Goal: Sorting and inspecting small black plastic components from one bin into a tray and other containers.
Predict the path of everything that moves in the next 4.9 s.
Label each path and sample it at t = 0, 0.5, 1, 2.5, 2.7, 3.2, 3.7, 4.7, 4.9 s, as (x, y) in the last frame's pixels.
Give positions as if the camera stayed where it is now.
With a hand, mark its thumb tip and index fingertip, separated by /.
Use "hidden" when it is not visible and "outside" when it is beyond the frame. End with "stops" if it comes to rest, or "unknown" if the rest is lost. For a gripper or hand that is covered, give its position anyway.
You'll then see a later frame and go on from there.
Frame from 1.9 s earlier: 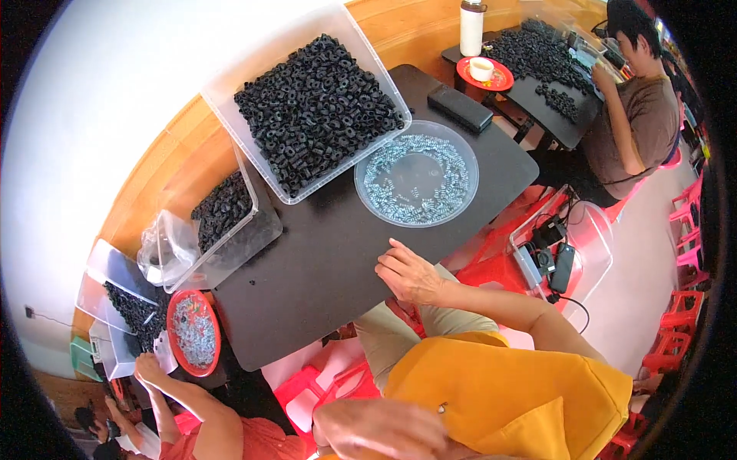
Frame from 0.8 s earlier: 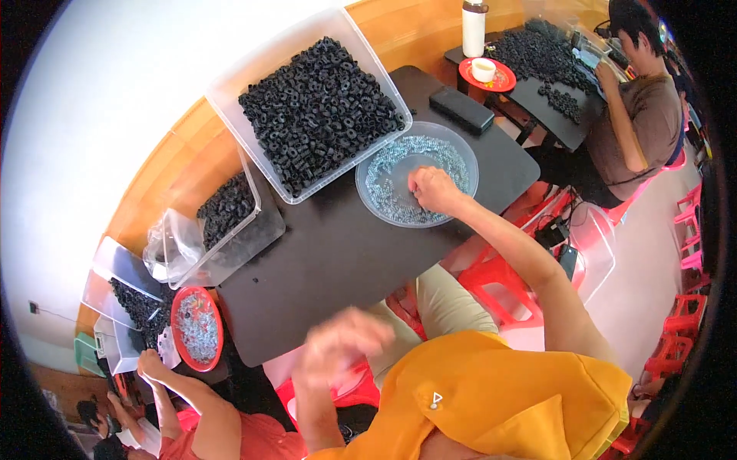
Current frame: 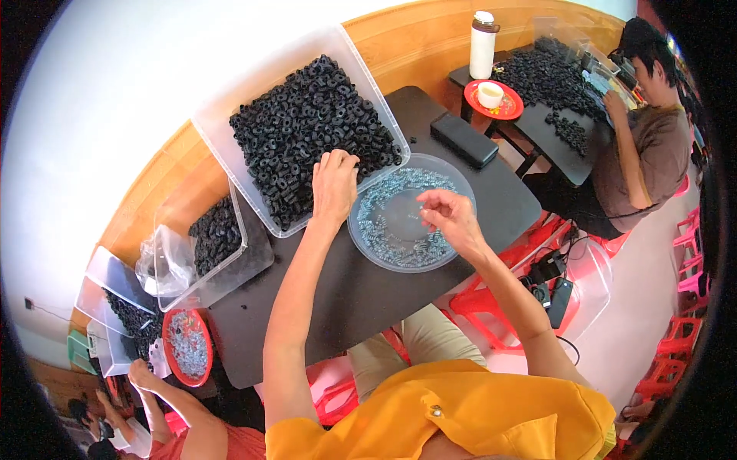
small black plastic piece: hidden hidden hidden hidden (365, 155) (358, 284) stops
left hand: (352, 171)/(355, 160) (351, 282)/(350, 270) (358, 293)/(355, 285) (356, 295)/(354, 287) (356, 295)/(353, 286) (352, 292)/(350, 283) stops
right hand: (424, 213)/(419, 206) (379, 251)/(375, 248) (360, 286)/(360, 284) (366, 163)/(365, 157) (366, 161)/(364, 157) (364, 280)/(359, 277) (362, 285)/(358, 284) (366, 285)/(360, 281) (364, 295)/(354, 281)

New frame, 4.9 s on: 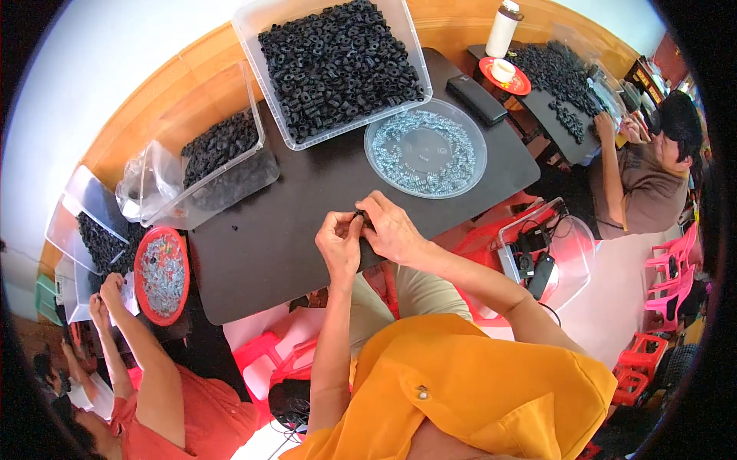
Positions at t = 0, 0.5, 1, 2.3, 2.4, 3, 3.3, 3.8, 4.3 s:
small black plastic ring: hidden hidden hidden hidden hidden (353, 179) (361, 212) hidden hidden
small metal spring: hidden hidden hidden hidden hidden (404, 147) (369, 209) hidden hidden
left hand: (359, 215)/(355, 217) (355, 211)/(352, 214) (347, 214)/(346, 213) (363, 110)/(360, 99) (363, 110)/(360, 100) (356, 183)/(350, 173) (363, 218)/(357, 208) stops
right hand: (370, 224)/(362, 206) (365, 221)/(357, 202) (358, 224)/(348, 204) (403, 162)/(399, 155) (403, 161)/(399, 156) (409, 154)/(408, 149) (381, 203)/(379, 200) (379, 212)/(374, 207) (383, 220)/(373, 211)

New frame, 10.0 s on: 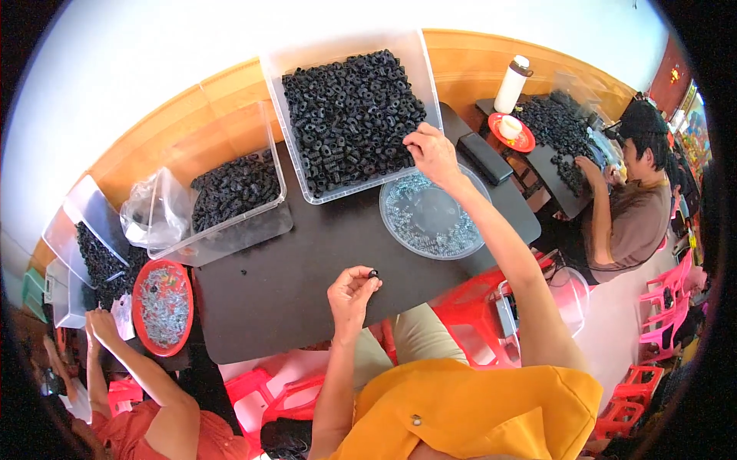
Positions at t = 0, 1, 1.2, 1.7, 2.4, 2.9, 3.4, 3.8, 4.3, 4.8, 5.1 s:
small black plastic piece: hidden (394, 147) (392, 229) (383, 271) (381, 268) (380, 272) hidden hidden hidden hidden hidden
left hand: (374, 279)/(370, 270) (373, 276)/(371, 268) (372, 272)/(369, 264) (373, 274)/(371, 265) (376, 273)/(375, 266) (376, 276)/(375, 271) (375, 271)/(372, 273) (373, 268)/(370, 270) (370, 273)/(370, 270) (207, 191)/(202, 184) (264, 199)/(260, 187)
right hand: (413, 144)/(409, 141) (397, 146)/(395, 145) (394, 225)/(386, 223) (387, 265)/(379, 262) (390, 264)/(384, 261) (392, 269)/(389, 266) (386, 283)/(381, 273) (383, 282)/(376, 271) (381, 285)/(371, 276) (414, 277)/(419, 272) (437, 235)/(439, 232)

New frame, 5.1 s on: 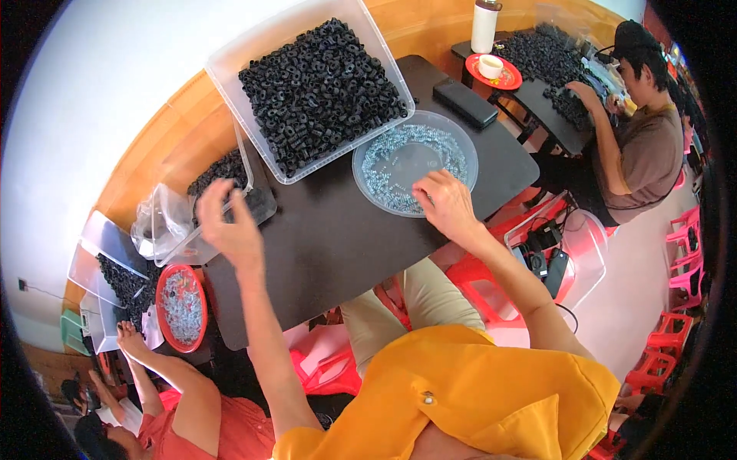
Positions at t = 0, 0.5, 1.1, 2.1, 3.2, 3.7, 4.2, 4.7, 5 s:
small black plastic piece: hidden hidden hidden hidden hidden hidden (352, 90) (360, 139) (366, 187)
left hand: (235, 192)/(228, 183) (343, 144)/(341, 136) (359, 134)/(357, 126) (356, 244)/(348, 238) (360, 252)/(353, 245) (362, 252)/(354, 245) (362, 252)/(354, 245) (359, 251)/(353, 246) (355, 251)/(348, 245)
right hand: (418, 193)/(419, 189) (401, 166)/(398, 161) (410, 162)/(411, 161) (360, 237)/(358, 234) (363, 105)/(365, 100) (357, 102)/(361, 92) (354, 93)/(355, 87) (367, 140)/(351, 133) (372, 181)/(359, 182)

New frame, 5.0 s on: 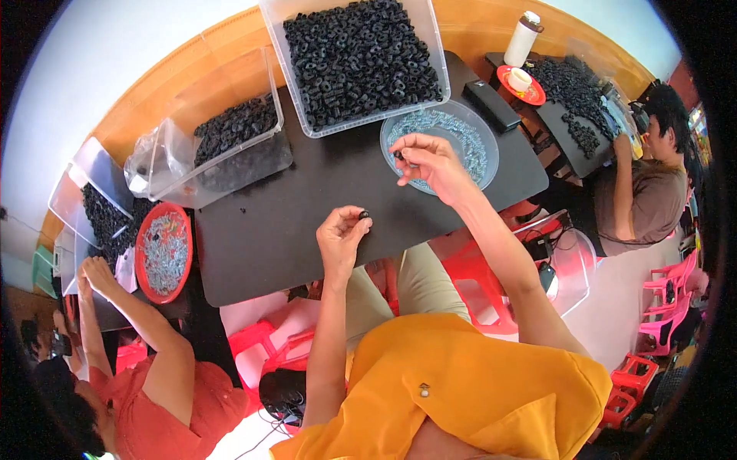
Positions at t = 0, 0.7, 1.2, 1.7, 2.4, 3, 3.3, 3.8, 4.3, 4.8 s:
small black plastic piece: (398, 155) (372, 214) (371, 214) (367, 216) hidden hidden hidden hidden hidden hidden
left hand: (367, 220)/(362, 212) (364, 219)/(363, 210) (365, 220)/(363, 212) (366, 221)/(362, 218) (361, 213)/(357, 217) (356, 210)/(353, 213) (352, 210)/(349, 213) (348, 206)/(345, 207) (216, 114)/(209, 106) (388, 97)/(385, 87)
right hand: (406, 151)/(392, 149) (378, 209)/(372, 207) (380, 212)/(374, 207) (376, 213)/(373, 209) (372, 224)/(362, 210) (364, 222)/(354, 210) (360, 223)/(351, 212) (363, 222)/(355, 202) (441, 189)/(444, 186) (432, 169)/(433, 164)

